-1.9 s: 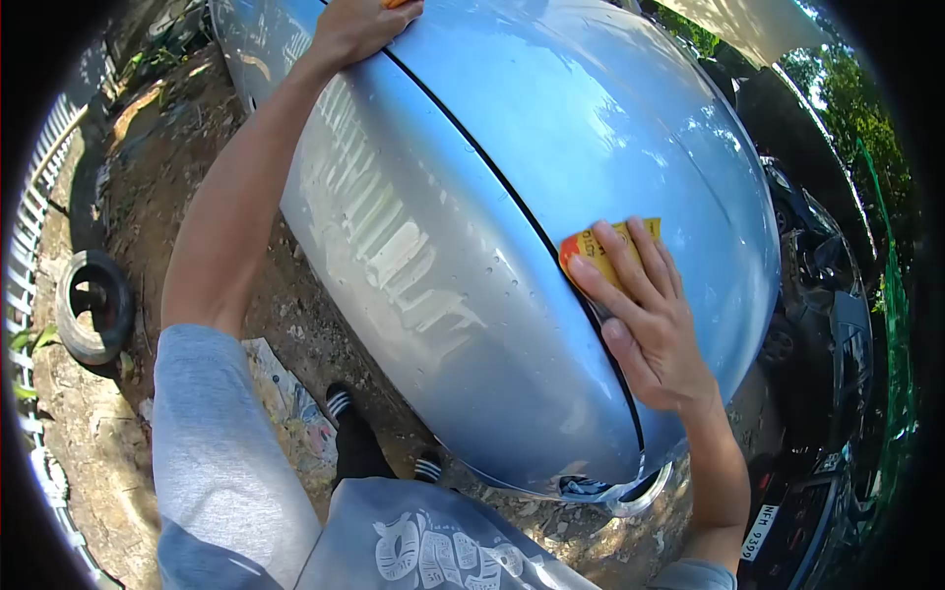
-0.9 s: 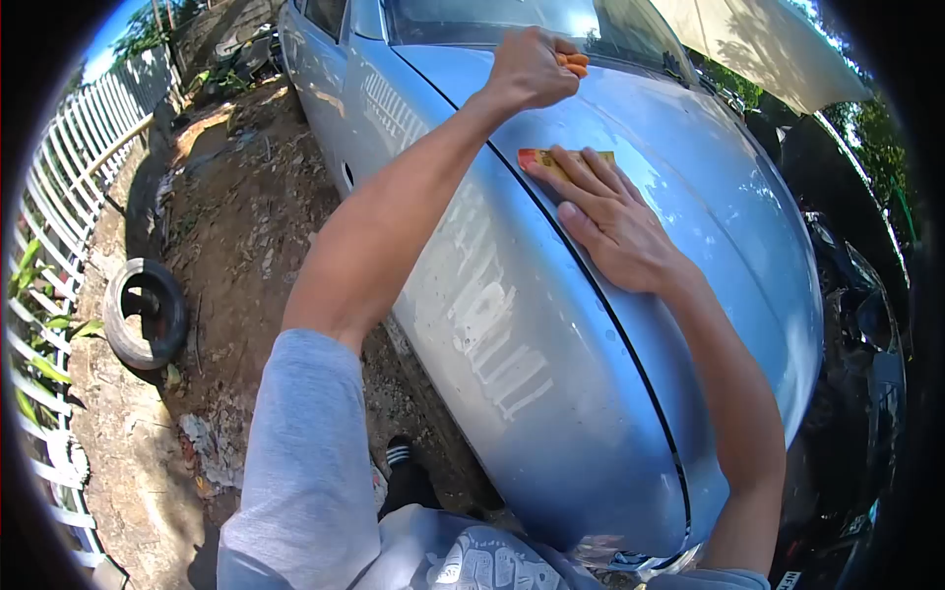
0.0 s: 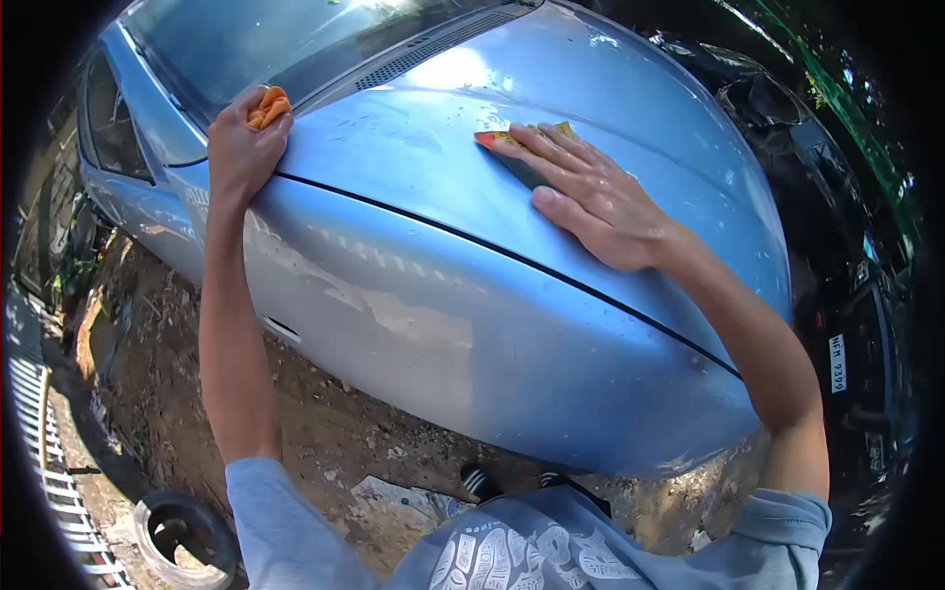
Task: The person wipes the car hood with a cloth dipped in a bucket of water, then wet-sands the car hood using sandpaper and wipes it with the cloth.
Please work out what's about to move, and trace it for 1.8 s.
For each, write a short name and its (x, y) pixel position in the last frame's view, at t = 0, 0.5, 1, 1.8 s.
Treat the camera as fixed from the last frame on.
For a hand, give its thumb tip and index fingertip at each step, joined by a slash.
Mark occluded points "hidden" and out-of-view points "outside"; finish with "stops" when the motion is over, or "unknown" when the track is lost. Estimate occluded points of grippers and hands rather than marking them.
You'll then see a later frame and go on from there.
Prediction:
orange cloth: (269, 106) (490, 53) (528, 35) (255, 123)
yellow and red sandpaper: (521, 142) (578, 145) (639, 154) (641, 135)
left hand: (284, 112)/(275, 99) (490, 69)/(493, 60) (532, 55)/(531, 49) (270, 122)/(269, 106)
right hand: (520, 181)/(501, 128) (573, 153)/(567, 118) (654, 183)/(644, 157) (643, 163)/(627, 140)

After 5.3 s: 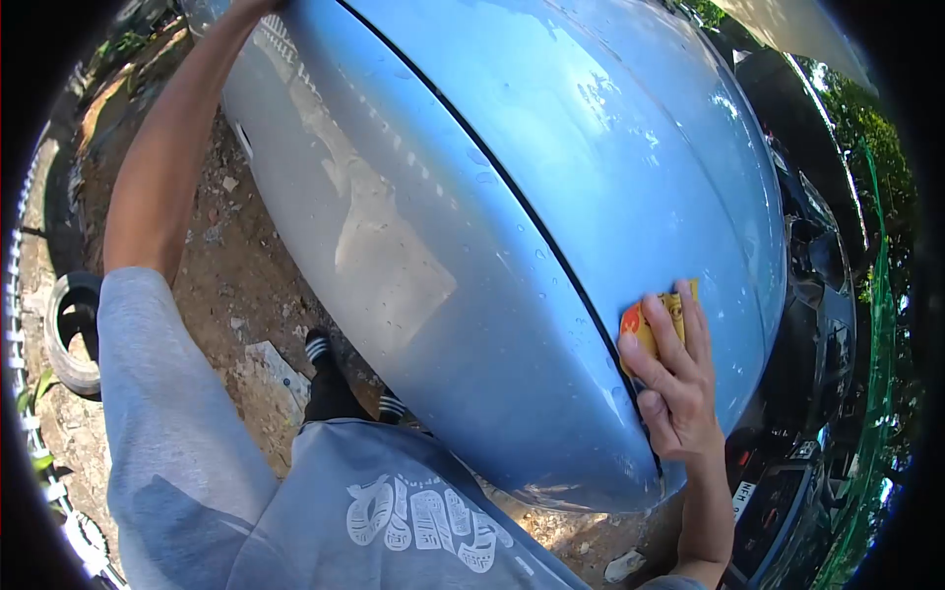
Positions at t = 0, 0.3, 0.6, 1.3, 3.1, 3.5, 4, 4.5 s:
orange cloth: hidden outside outside outside hidden hidden outside (646, 9)
yellow and red sandpaper: hidden (462, 36) outside outside (420, 22) (488, 87) (623, 271) (567, 118)

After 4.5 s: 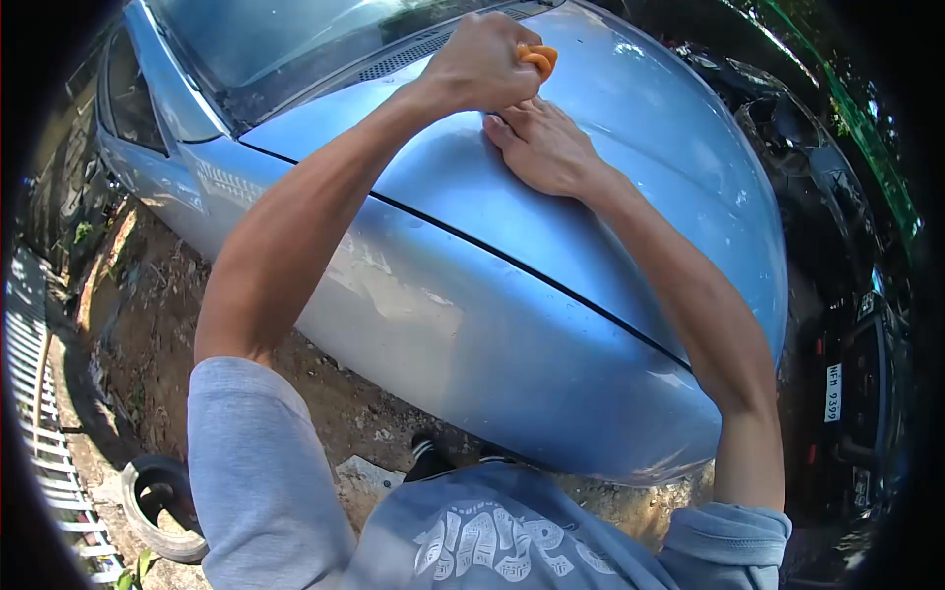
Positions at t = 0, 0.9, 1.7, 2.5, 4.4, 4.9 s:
orange cloth: (539, 58) (230, 94) (241, 84) (234, 82) hidden hidden
yellow and red sandpaper: (532, 194) (389, 88) (340, 93) (252, 133) hidden hidden
left hand: (518, 69)/(523, 69) (241, 95)/(234, 75) (247, 96)/(240, 88) (246, 86)/(245, 69) unknown
right hand: (488, 144)/(480, 111) (379, 106)/(376, 89) (340, 121)/(327, 102) (280, 145)/(256, 143) unknown

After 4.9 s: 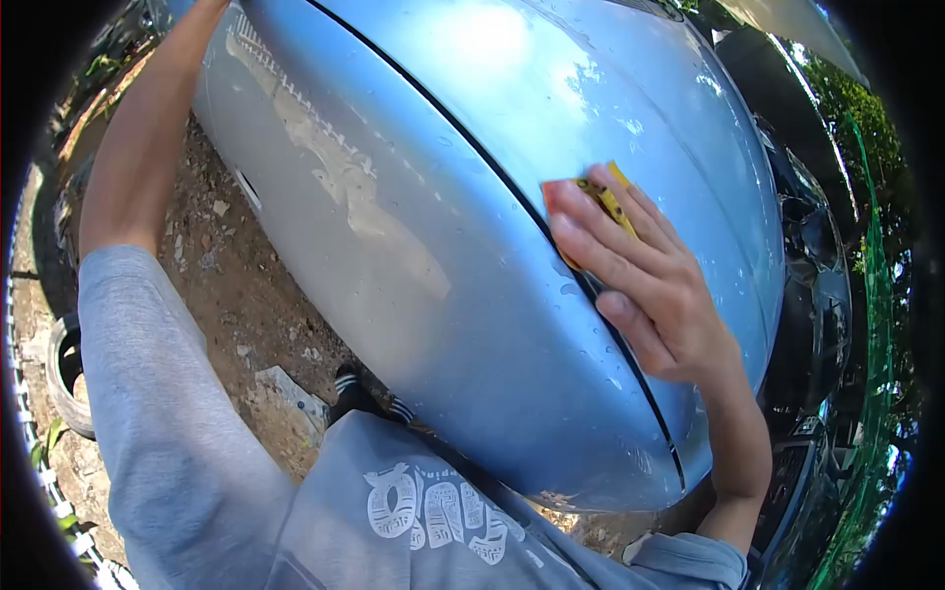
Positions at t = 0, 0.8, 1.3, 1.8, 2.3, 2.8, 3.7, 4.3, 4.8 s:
orange cloth: hidden hidden outside (738, 151) outside outside outside outside outside
yellow and red sandpaper: hidden (676, 366) (676, 140) (660, 216) (705, 227) (746, 233) (599, 52) outside outside

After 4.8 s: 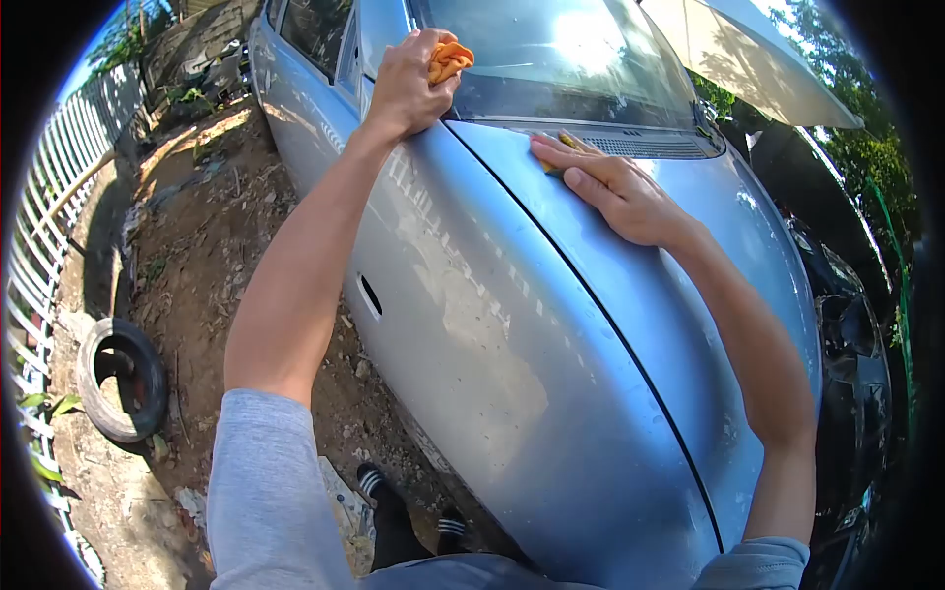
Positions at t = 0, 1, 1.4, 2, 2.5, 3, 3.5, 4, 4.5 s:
orange cloth: (447, 60) (460, 51) (453, 60) hidden hidden (427, 42) (419, 50) (435, 63) (734, 202)
yellow and red sandpaper: (564, 149) (496, 127) (514, 157) (654, 311) (687, 375) (717, 434) (714, 459) (737, 421) (740, 403)
left hand: (454, 67)/(451, 41) (460, 71)/(435, 71) (452, 71)/(431, 67) (461, 60)/(456, 47) (454, 54)/(452, 42) (442, 51)/(434, 33) (427, 64)/(423, 39) (438, 72)/(443, 49) (722, 208)/(722, 209)
right hand: (556, 171)/(530, 148) (488, 148)/(458, 129) (533, 192)/(493, 166) (658, 357)/(617, 310) (700, 439)/(670, 401) (713, 481)/(689, 446) (714, 526)/(699, 493) (729, 452)/(716, 396) unknown

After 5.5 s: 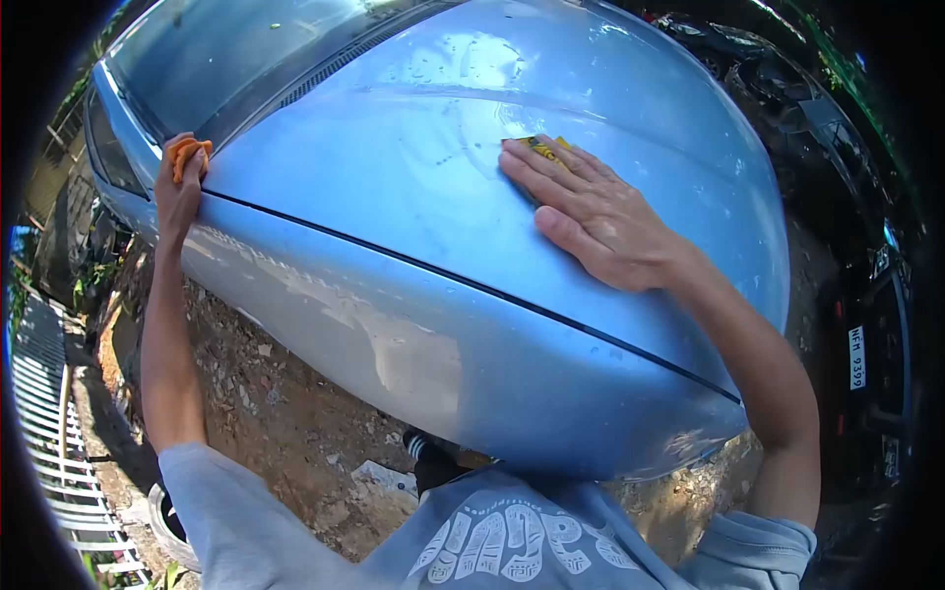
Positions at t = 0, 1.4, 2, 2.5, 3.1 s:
orange cloth: (189, 156) (182, 163) (178, 164) (162, 161) (174, 151)
yellow and red sandpaper: (537, 153) (262, 113) (217, 144) (218, 152) (195, 164)
left hand: (197, 145)/(193, 130) (187, 158)/(182, 149) (183, 157)/(173, 151) (171, 161)/(162, 154) (188, 162)/(170, 159)
right hand: (535, 173)/(517, 124) (276, 138)/(266, 129) (235, 159)/(225, 157) (226, 170)/(213, 169) (213, 171)/(202, 174)

